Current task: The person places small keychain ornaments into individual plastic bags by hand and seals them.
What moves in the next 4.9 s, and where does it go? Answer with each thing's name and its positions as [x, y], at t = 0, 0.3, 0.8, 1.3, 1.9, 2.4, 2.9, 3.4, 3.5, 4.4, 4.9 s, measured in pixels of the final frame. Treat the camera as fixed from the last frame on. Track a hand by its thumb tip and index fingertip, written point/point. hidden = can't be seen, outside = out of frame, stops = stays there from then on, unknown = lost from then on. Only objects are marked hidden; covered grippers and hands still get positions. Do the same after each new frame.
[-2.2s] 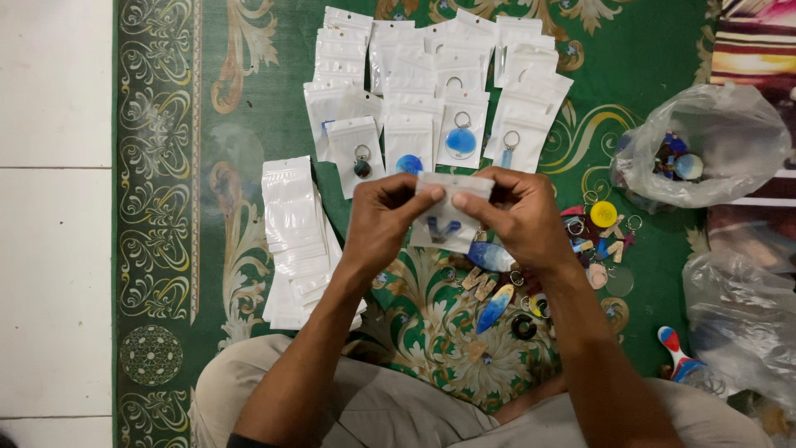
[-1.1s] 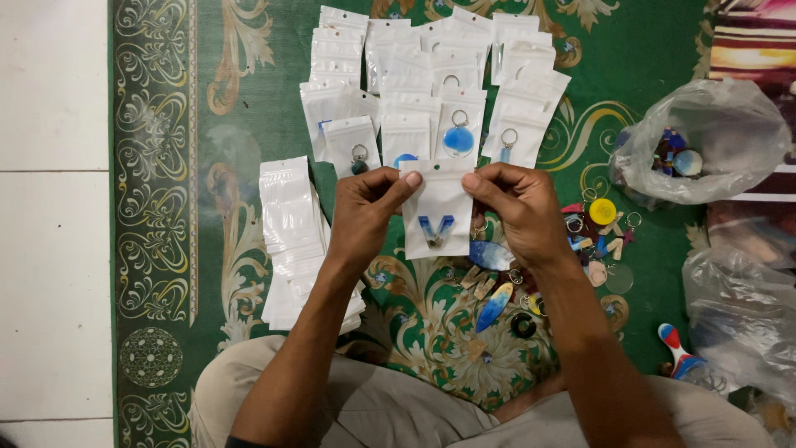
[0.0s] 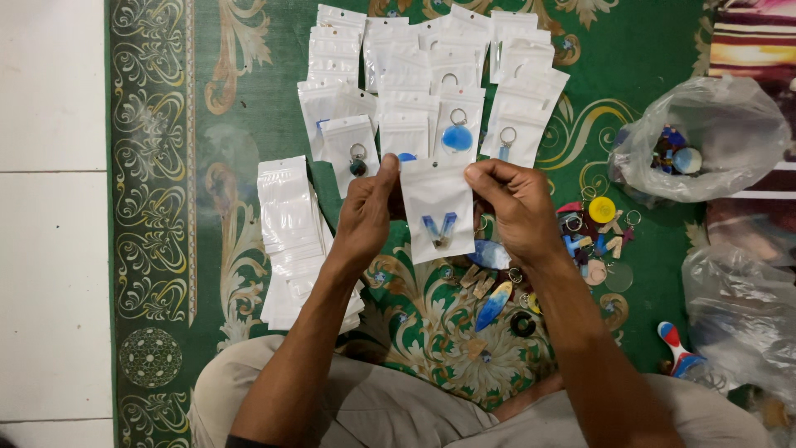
white zip bag with blue V keychain: [439, 210] [440, 197] [443, 181] [443, 177] [447, 191] [510, 174] [516, 157] stops
empty white zip bag: [286, 203] [286, 203] [286, 203] [286, 203] [286, 203] [286, 203] [286, 203] [286, 203] [289, 209] [315, 179] [439, 234]
left hand: [394, 165]/[415, 206] [446, 208]/[444, 195] [448, 222]/[446, 199] [447, 221]/[445, 196] [455, 224]/[450, 210] [441, 211]/[429, 184] [375, 184]/[363, 164] [282, 195]/[243, 190] [286, 194]/[259, 198] [278, 202]/[249, 190] [438, 223]/[441, 242]
right hand: [471, 172]/[464, 184] [472, 166]/[467, 173] [456, 178]/[463, 164] [449, 188]/[457, 168] [460, 206]/[462, 183] [525, 180]/[551, 154] [491, 191]/[504, 189] [357, 232]/[364, 218] [317, 220]/[332, 207] [335, 209]/[341, 205] [424, 277]/[437, 260]

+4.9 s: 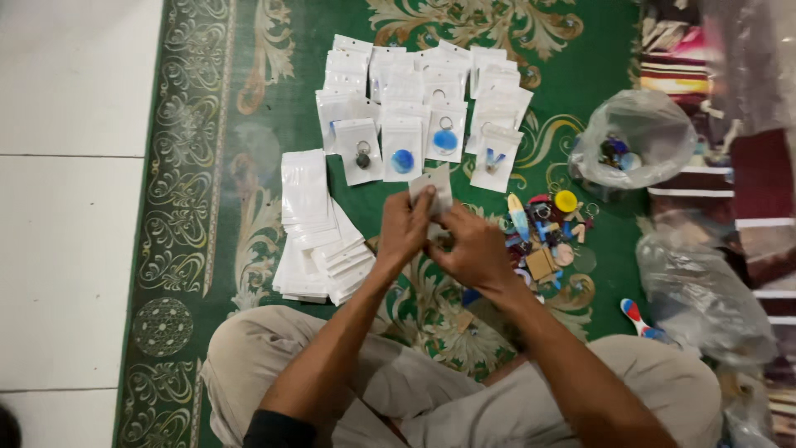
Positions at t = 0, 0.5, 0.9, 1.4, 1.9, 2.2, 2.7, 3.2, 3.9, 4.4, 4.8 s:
empty white zip bag: [430, 197] [450, 208] [445, 182] [440, 169] [445, 172] [439, 178] [431, 177] [431, 172] [447, 182] [439, 186] [435, 194]
left hand: [429, 190]/[432, 210] [461, 198]/[443, 218] [465, 196]/[436, 162] [453, 180]/[441, 176] [442, 189]/[439, 183] [443, 185]/[438, 184] [430, 187]/[426, 192] [433, 181]/[430, 156] [459, 208]/[454, 151] [448, 215]/[453, 153] [450, 219]/[459, 159]
right hand: [418, 235]/[428, 223] [460, 192]/[460, 190] [458, 182]/[462, 177] [441, 182]/[451, 193] [440, 195]/[456, 196] [442, 184]/[451, 191] [445, 191]/[448, 195] [443, 190]/[443, 192] [451, 176]/[452, 176] [440, 187]/[435, 188] [440, 195]/[436, 212]

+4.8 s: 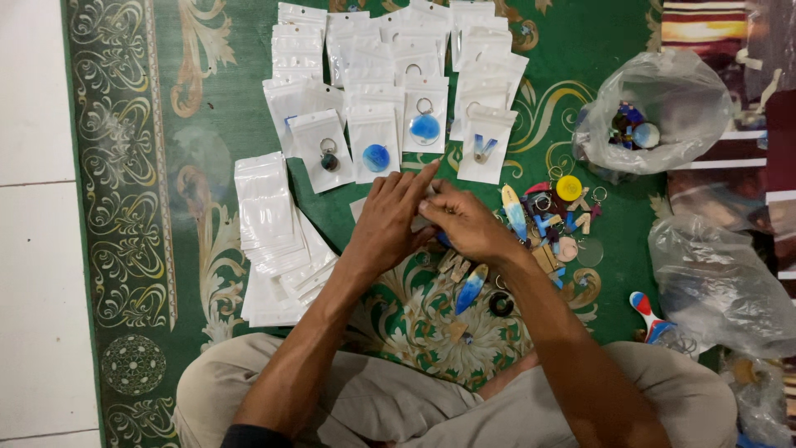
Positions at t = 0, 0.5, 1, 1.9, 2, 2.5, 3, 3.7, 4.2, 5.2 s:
empty white zip bag: [410, 208] [409, 206] [400, 215] [436, 214] [434, 214] [429, 212] [435, 228] [418, 218] [426, 213] [417, 200]
blue letter C keychain: hidden hidden hidden hidden hidden [519, 206] [490, 209] [459, 211] [451, 196] [441, 192]
left hand: [433, 229]/[437, 162] [443, 231]/[446, 177] [442, 233]/[441, 171] [449, 228]/[437, 214] [454, 235]/[440, 216] [446, 228]/[431, 212] [467, 239]/[457, 218] [450, 218]/[440, 193] [438, 211]/[433, 196] [421, 216]/[418, 174]
right hand: [418, 206]/[415, 224] [413, 218]/[444, 247] [415, 221]/[422, 249] [502, 235]/[490, 217] [497, 230]/[491, 220] [508, 205]/[504, 203] [524, 181]/[518, 174] [470, 200]/[462, 179] [463, 179]/[446, 190] [444, 202]/[458, 189]

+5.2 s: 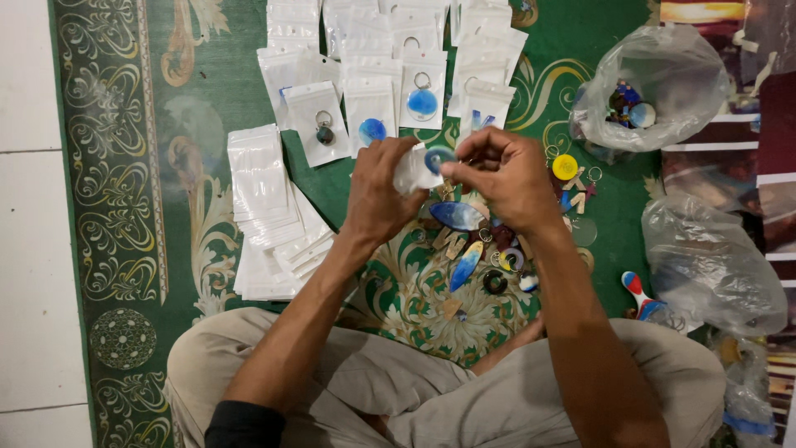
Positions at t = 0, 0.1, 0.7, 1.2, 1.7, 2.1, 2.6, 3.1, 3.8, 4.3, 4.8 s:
empty white zip bag: [414, 171] [415, 173] [423, 188] [427, 189] [427, 186] [431, 189] [415, 224] [411, 227] [409, 226] [418, 225] [396, 230]
blue letter C keychain: [439, 159] [433, 171] [433, 185] [432, 185] [429, 186] [429, 184] [463, 182] [452, 177] [452, 163] [440, 159] [442, 159]
left hand: [417, 188]/[416, 143] [424, 187]/[424, 143] [445, 202]/[442, 160] [448, 199]/[444, 152] [453, 213]/[441, 150] [458, 218]/[438, 162] [450, 186]/[454, 171] [438, 182]/[445, 183] [452, 184]/[457, 174] [430, 155]/[434, 187] [435, 180]/[446, 158]
right hand: [441, 169]/[456, 156] [441, 179]/[453, 165] [432, 183]/[447, 179] [434, 180]/[438, 182] [452, 173]/[453, 161] [458, 152]/[462, 151] [488, 130]/[493, 127] [495, 131]/[493, 121] [466, 153]/[468, 162] [449, 165]/[457, 180] [459, 151]/[454, 152]

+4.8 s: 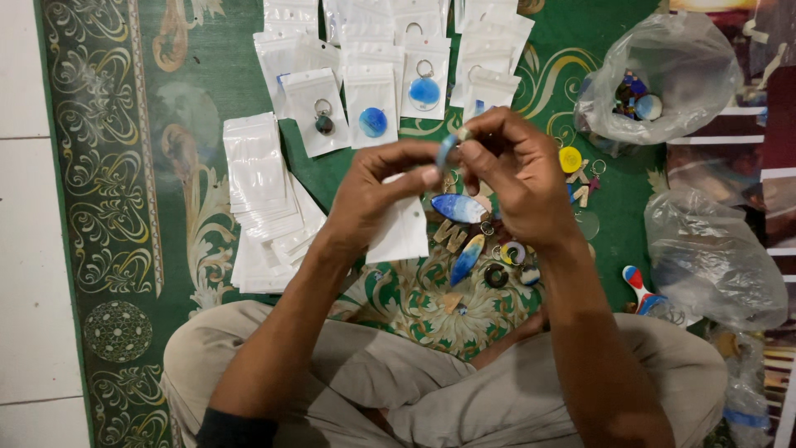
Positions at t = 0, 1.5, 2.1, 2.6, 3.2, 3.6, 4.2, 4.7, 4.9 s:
empty white zip bag: [399, 224] [398, 226] [391, 232] [402, 227] [411, 197] [388, 219] [390, 222] [402, 225] [399, 227]
blue letter C keychain: [448, 151] [441, 154] [446, 155] [444, 151] [433, 141] [443, 144] [447, 150] [456, 162] [455, 166]
left hand: [440, 173]/[452, 150] [439, 147]/[433, 183] [445, 179]/[452, 161] [442, 173]/[448, 159] [455, 168]/[442, 149] [432, 158]/[435, 152] [442, 163]/[438, 155] [442, 170]/[447, 170] [440, 172]/[443, 176]
right hand: [467, 143]/[461, 144] [439, 162]/[432, 144] [453, 148]/[445, 129] [455, 139]/[435, 125] [456, 148]/[456, 124] [466, 135]/[467, 126] [455, 153]/[467, 133] [452, 154]/[473, 150] [446, 163]/[473, 156]

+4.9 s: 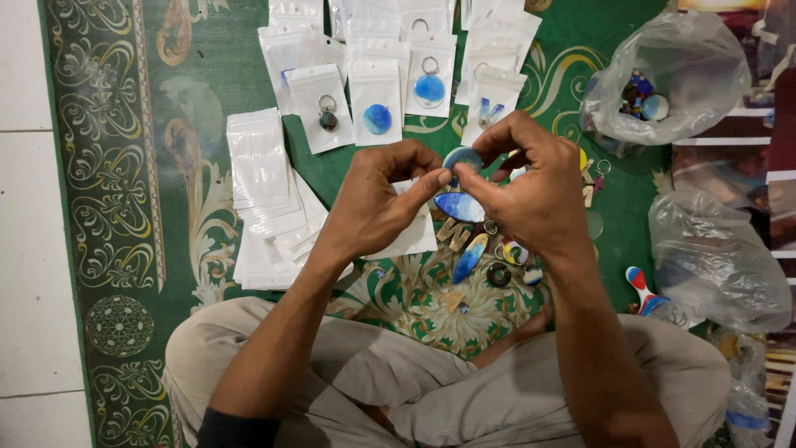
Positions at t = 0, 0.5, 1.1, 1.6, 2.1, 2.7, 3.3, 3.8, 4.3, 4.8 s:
empty white zip bag: [404, 225] [398, 213] [391, 192] [399, 143] [412, 165] [443, 174] [453, 198] [448, 197] [424, 164] [406, 152]
blue letter C keychain: [461, 164] [469, 140] [419, 167] [437, 143] [441, 136] hidden hidden hidden [451, 137] [443, 144]
left hand: [446, 171]/[449, 175] [430, 136]/[433, 148] [380, 110]/[385, 142] [443, 184]/[398, 89] [425, 195]/[425, 118] [444, 201]/[454, 143] [448, 218]/[464, 164] [444, 217]/[461, 159] [424, 183]/[431, 134] [411, 173]/[414, 117]
right hand: [452, 162]/[479, 155] [484, 138]/[473, 130] [409, 185]/[404, 191] [421, 159]/[430, 167] [428, 160]/[435, 156] [423, 165]/[424, 176] [441, 194]/[436, 186] [442, 189]/[427, 183] [451, 150]/[445, 148] [456, 157]/[456, 125]

